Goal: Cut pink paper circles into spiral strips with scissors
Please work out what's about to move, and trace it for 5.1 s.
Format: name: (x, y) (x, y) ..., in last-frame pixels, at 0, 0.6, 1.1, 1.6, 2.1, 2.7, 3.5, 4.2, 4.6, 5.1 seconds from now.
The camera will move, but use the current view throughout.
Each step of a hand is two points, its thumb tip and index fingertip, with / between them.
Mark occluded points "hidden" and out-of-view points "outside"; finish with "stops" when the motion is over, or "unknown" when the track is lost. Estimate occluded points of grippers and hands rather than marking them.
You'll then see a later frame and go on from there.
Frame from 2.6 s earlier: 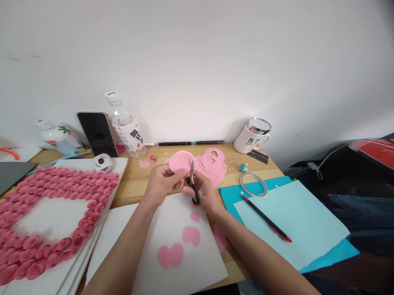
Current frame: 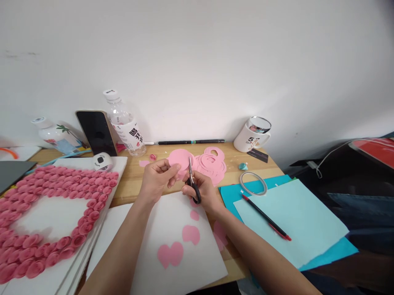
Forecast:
left hand: (181, 166)/(171, 175) (182, 165)/(179, 173) (188, 170)/(180, 177) (186, 169)/(181, 177) (184, 168)/(173, 178) (183, 165)/(177, 175) (187, 170)/(177, 178) (182, 166)/(174, 177) (185, 167)/(180, 175) (187, 170)/(178, 179)

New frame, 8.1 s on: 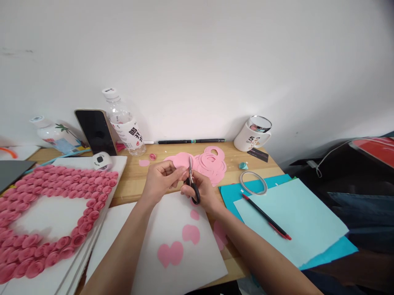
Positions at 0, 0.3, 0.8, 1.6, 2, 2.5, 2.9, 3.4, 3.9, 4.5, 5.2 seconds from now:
left hand: (185, 168)/(176, 179) (184, 166)/(176, 177) (183, 166)/(175, 178) (183, 168)/(175, 179) (181, 166)/(176, 176) (180, 164)/(178, 170) (186, 169)/(179, 180) (185, 168)/(177, 180) (183, 167)/(177, 177) (180, 164)/(178, 170) (184, 168)/(181, 176)

